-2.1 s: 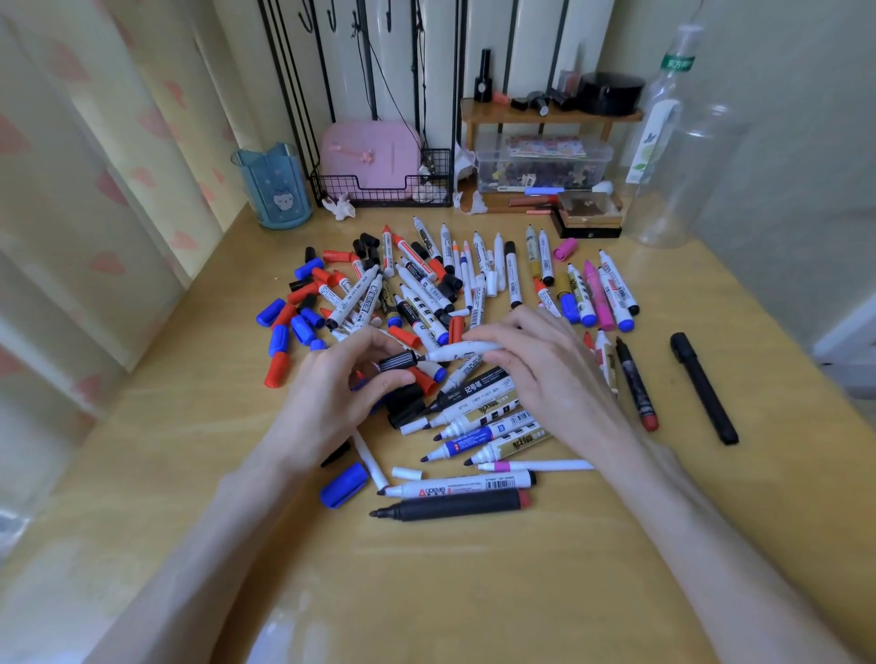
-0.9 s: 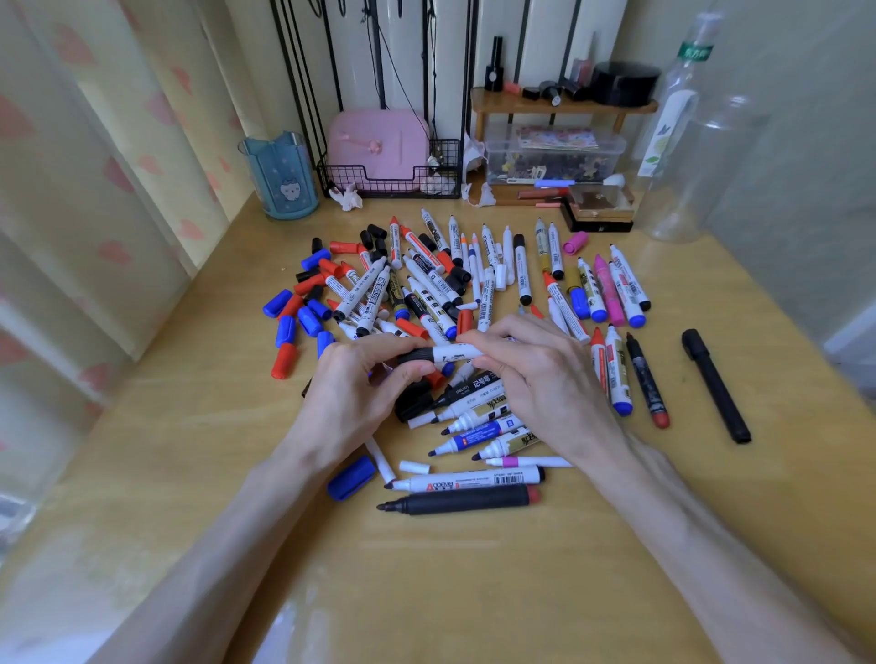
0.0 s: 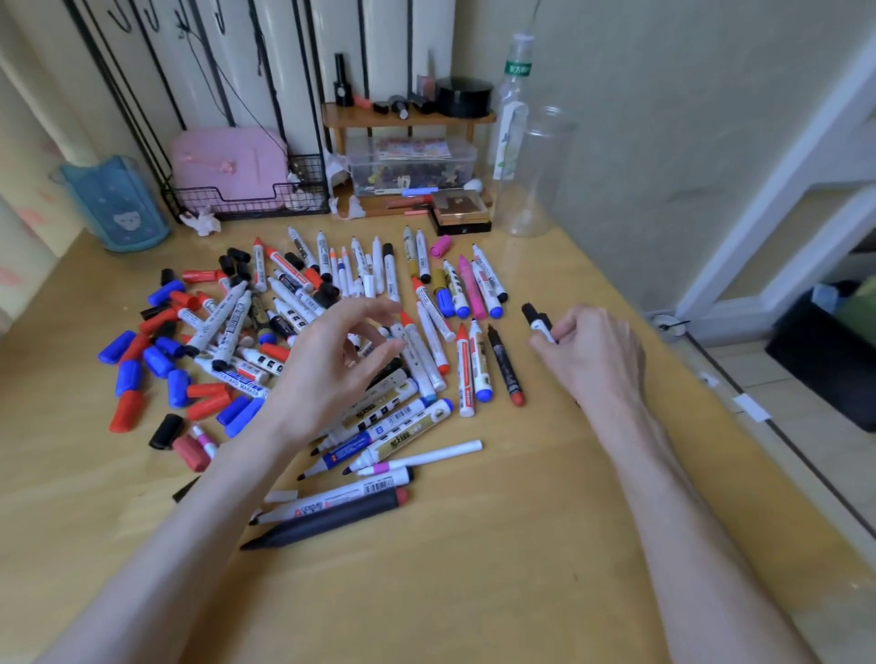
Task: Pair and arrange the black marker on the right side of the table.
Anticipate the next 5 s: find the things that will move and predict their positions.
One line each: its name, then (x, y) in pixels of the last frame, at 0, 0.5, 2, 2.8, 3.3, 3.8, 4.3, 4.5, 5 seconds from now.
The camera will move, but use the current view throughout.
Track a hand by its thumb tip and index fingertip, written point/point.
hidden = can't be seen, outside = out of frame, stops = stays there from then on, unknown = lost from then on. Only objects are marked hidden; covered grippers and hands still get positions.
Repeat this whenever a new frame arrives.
white marker with black end: (546, 334) (522, 339) (529, 371) stops
black marker cap: (531, 314) hidden (509, 327) stops
white marker with black end: (391, 274) (391, 274) (345, 353) (336, 374) (330, 373) (323, 371) (328, 379) stops
left hand: (398, 340)/(398, 306) (364, 347)/(369, 322) (281, 366)/(283, 344) (294, 386)/(294, 397) unknown
right hand: (539, 335)/(553, 338) (491, 330)/(503, 318) (367, 353)/(370, 341) (360, 368)/(348, 357) unknown

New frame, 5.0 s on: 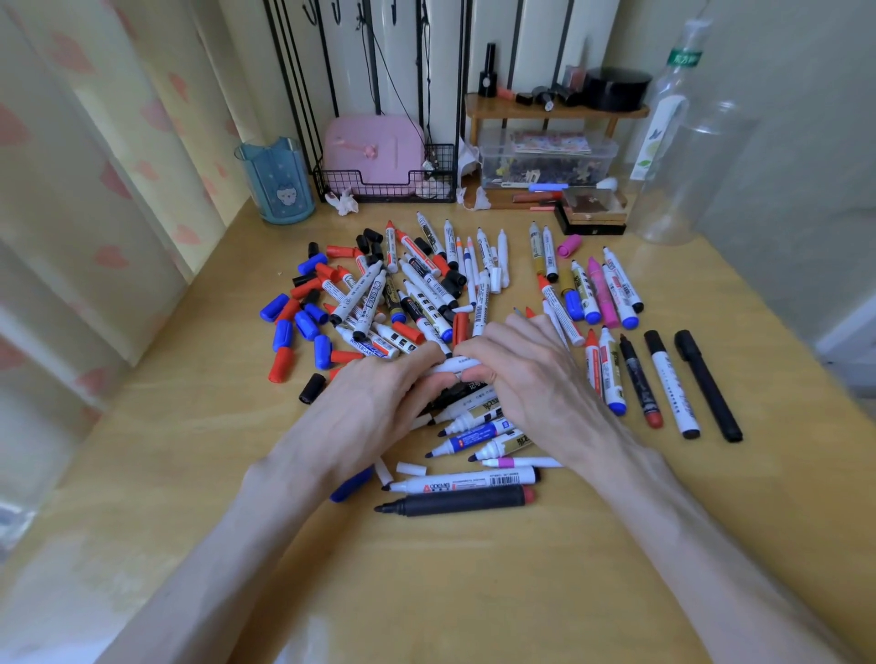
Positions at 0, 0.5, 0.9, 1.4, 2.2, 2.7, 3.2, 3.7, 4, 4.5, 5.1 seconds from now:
white marker with black end: (458, 364) (510, 343) (481, 361) (479, 358) (482, 353) (470, 359) (468, 359) (474, 347) (474, 349) (467, 361) (461, 363)
black marker cap: hidden (336, 338) (377, 365) hidden hidden hidden hidden hidden hidden hidden hidden
black marker cap: hidden hidden hidden hidden (409, 370) (420, 362) (420, 361) (394, 396) (392, 399) (388, 406) (388, 406)
black marker cap: hidden hidden hidden hidden (417, 417) (417, 417) (417, 417) (417, 417) (417, 417) (402, 372) (411, 366)
left hand: (450, 375)/(431, 383) (347, 351)/(352, 330) (382, 375)/(380, 355) (393, 371)/(388, 346) (402, 382)/(395, 367) (410, 369)/(422, 356) (412, 362)/(426, 355) (407, 400)/(396, 383) (430, 439)/(400, 421) (396, 389)/(384, 378) (406, 377)/(414, 367)
right hand: (496, 359)/(465, 353) (536, 350)/(529, 336) (499, 365)/(490, 347) (503, 363)/(491, 347) (511, 359)/(495, 343) (488, 365)/(473, 339) (490, 359)/(472, 341) (499, 355)/(487, 332) (498, 357)/(487, 333) (495, 363)/(478, 342) (482, 367)/(467, 341)

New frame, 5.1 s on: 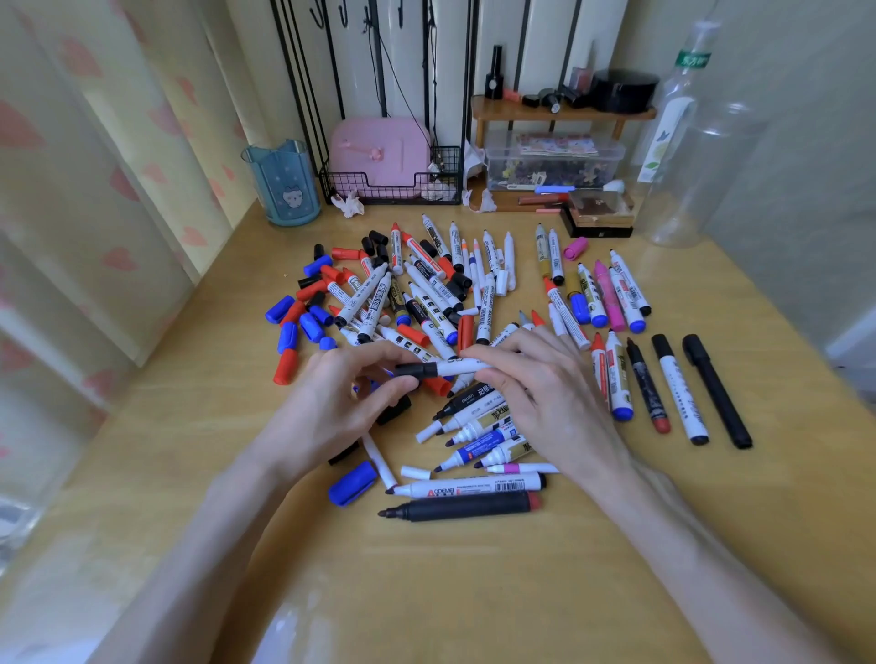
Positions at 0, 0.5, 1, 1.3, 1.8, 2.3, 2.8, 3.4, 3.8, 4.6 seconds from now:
white marker with black end: (465, 367) (468, 363) (501, 324) (506, 318) (475, 347) (467, 354) (465, 363) (472, 364) (547, 360) (777, 407)
black marker cap: (416, 370) (424, 364) (379, 350) (402, 382) (406, 420) stops
black marker cap: hidden hidden hidden hidden (371, 356) (408, 358) (418, 363) (428, 362) (464, 329) (687, 341)
left hand: (411, 381)/(419, 370) (421, 366)/(432, 365) (380, 340)/(378, 365) (416, 388)/(421, 368) (372, 364)/(357, 353) (415, 372)/(405, 356) (423, 368)/(429, 362) (431, 363)/(441, 355) (467, 345)/(470, 299) (564, 360)/(578, 333)
right hand: (487, 371)/(472, 345) (496, 369)/(477, 345) (544, 338)/(527, 306) (540, 335)/(531, 303) (504, 353)/(488, 326) (498, 364)/(481, 332) (488, 367)/(473, 340) (494, 369)/(478, 344) (508, 360)/(508, 336) (676, 354)/(709, 360)

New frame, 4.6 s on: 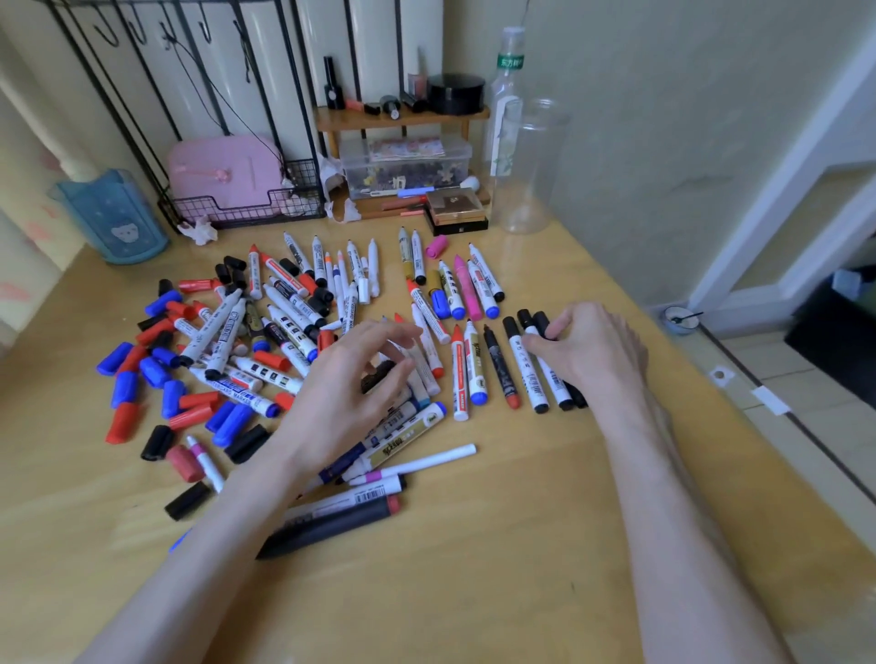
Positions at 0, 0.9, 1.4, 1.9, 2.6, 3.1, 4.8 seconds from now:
white marker with black end: (550, 372) (506, 363) stops
white marker with gold label: (397, 440) (397, 440) (397, 440) (397, 440) (397, 434) (381, 414) hidden
black marker with red end: (330, 528) (330, 528) (330, 528) (330, 528) (330, 528) (330, 528) (320, 433)
left hand: (409, 359)/(420, 331) (290, 366)/(311, 348) (273, 374)/(292, 361) (248, 388)/(268, 372) (215, 389)/(238, 375) (180, 388)/(202, 377) (78, 386)/(103, 374)
right hand: (522, 333)/(549, 333) (518, 345)/(557, 302) (486, 328)/(498, 305) (389, 455)/(386, 434) (383, 459)/(374, 437) (365, 429)/(361, 412) (311, 459)/(307, 443)

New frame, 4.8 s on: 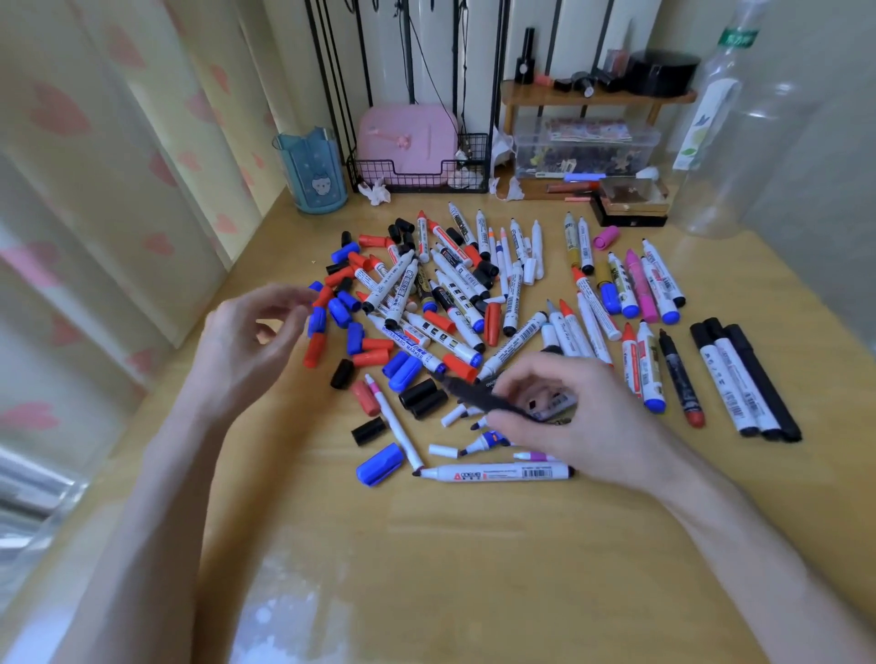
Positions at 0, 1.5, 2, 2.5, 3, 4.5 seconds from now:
black marker with red end: (493, 401) (522, 356) (509, 366) (498, 368) (517, 353) (534, 349)
dark gray marker cap: hidden (388, 352) (428, 367) (436, 360) (341, 359) hidden
left hand: (298, 312)/(316, 306) (393, 363)/(396, 347) (432, 379)/(429, 368) (441, 367)/(443, 355) (352, 361)/(343, 353) (407, 301)/(381, 292)
right hand: (492, 424)/(492, 407) (527, 363)/(508, 338) (522, 369)/(496, 347) (506, 371)/(484, 345) (527, 356)/(508, 335) (535, 358)/(526, 335)

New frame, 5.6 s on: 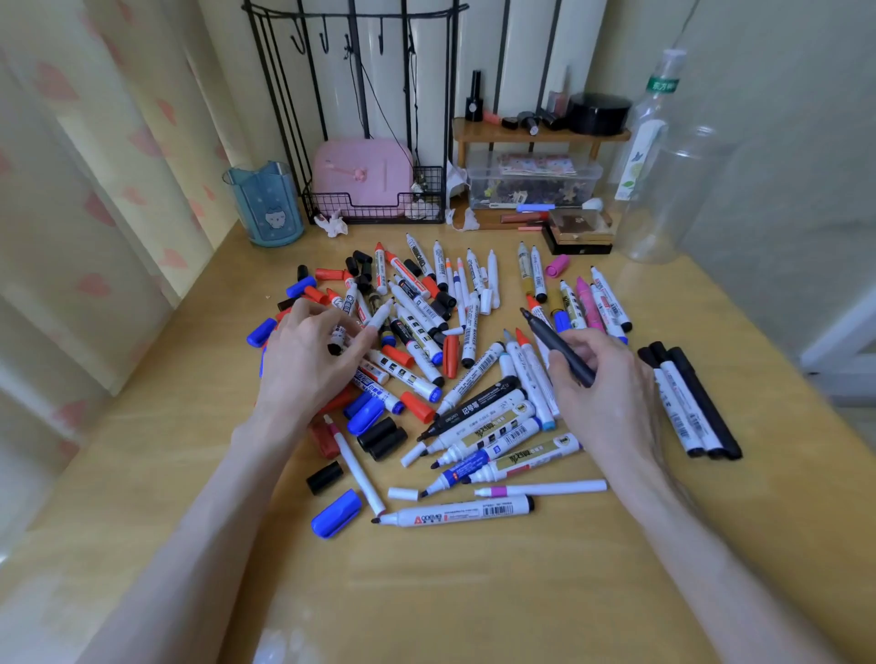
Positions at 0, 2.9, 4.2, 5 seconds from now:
black marker with red end: (560, 348) (441, 527) stops
left hand: (375, 329)/(360, 338) (313, 336)/(317, 322) (408, 347)/(411, 329) (460, 355)/(456, 330)
right hand: (557, 349)/(561, 338) (447, 479)/(442, 471) (548, 377)/(544, 362) (540, 375)/(537, 369)

